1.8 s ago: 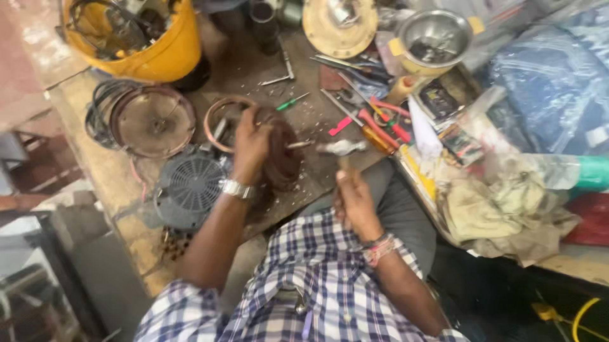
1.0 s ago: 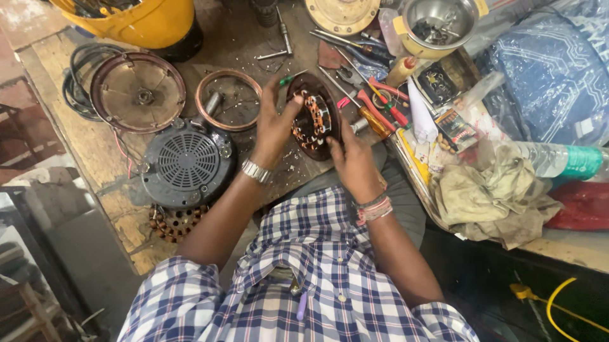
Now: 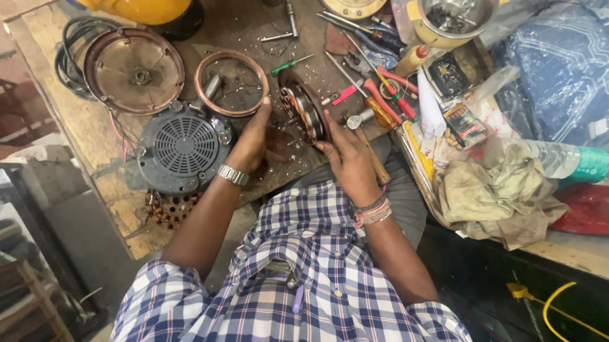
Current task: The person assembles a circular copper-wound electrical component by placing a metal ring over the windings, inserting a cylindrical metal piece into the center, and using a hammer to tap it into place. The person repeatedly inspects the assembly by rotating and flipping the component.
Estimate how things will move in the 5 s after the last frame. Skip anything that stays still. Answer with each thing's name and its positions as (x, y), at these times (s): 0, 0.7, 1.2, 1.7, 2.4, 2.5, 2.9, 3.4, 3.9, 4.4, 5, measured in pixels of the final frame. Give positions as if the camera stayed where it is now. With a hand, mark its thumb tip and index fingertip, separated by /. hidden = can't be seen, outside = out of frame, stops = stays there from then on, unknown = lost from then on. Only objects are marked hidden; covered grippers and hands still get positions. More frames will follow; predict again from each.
brown motor housing with copper-wound stator: (303, 108) (301, 110) (300, 111) (299, 111) (302, 112) (303, 114) (288, 118) (287, 116) (323, 93) stops
left hand: (265, 100)/(285, 114) (309, 140)/(271, 81) (309, 137)/(273, 87) (304, 128)/(277, 93) (283, 107)/(290, 109) (269, 99)/(286, 122) (278, 115)/(275, 98) (276, 114)/(283, 103) (325, 131)/(287, 77) (290, 113)/(268, 76) (249, 125)/(221, 80)
right hand: (319, 146)/(327, 115) (316, 150)/(323, 115) (315, 151)/(321, 116) (314, 151)/(321, 118) (311, 152)/(322, 120) (312, 152)/(322, 121) (300, 161)/(306, 129) (300, 158)/(306, 126) (356, 92)/(356, 78) (359, 95)/(366, 101) (357, 107)/(365, 95)

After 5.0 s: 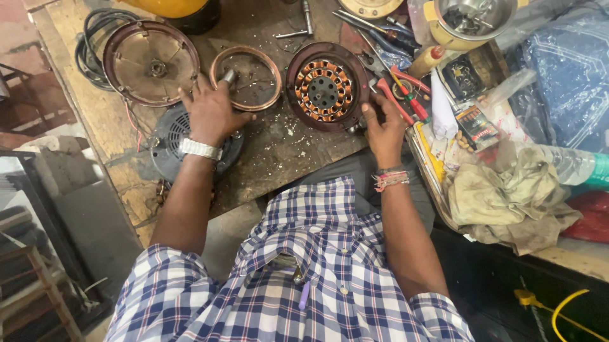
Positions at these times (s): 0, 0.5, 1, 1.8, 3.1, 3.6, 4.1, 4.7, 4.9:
brown motor housing with copper-wound stator: (325, 86) (325, 86) (325, 86) (331, 91) (323, 111) stops
copper-colored metal ring: (245, 78) (251, 76) (316, 95) (328, 97) (327, 114) stops
left hand: (254, 119)/(228, 73) (226, 56)/(216, 55) (289, 71)/(291, 54) (316, 72)/(319, 58) (292, 84)/(303, 86) (294, 82)/(305, 80) (292, 83)/(304, 84) (283, 87)/(293, 82) (288, 90)/(294, 82)
right hand: (363, 105)/(372, 94) (371, 110)/(376, 98) (372, 111)/(379, 97) (368, 110)/(376, 96) (291, 158)/(333, 80) (302, 154)/(347, 75) (301, 156)/(346, 78) (372, 121)/(364, 104) (372, 121)/(361, 105)

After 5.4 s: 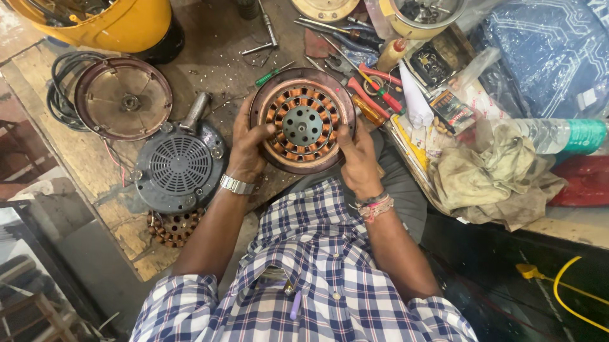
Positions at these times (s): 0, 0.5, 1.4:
right hand: (338, 129)/(340, 107) (349, 124)/(345, 103) (332, 141)/(340, 106)

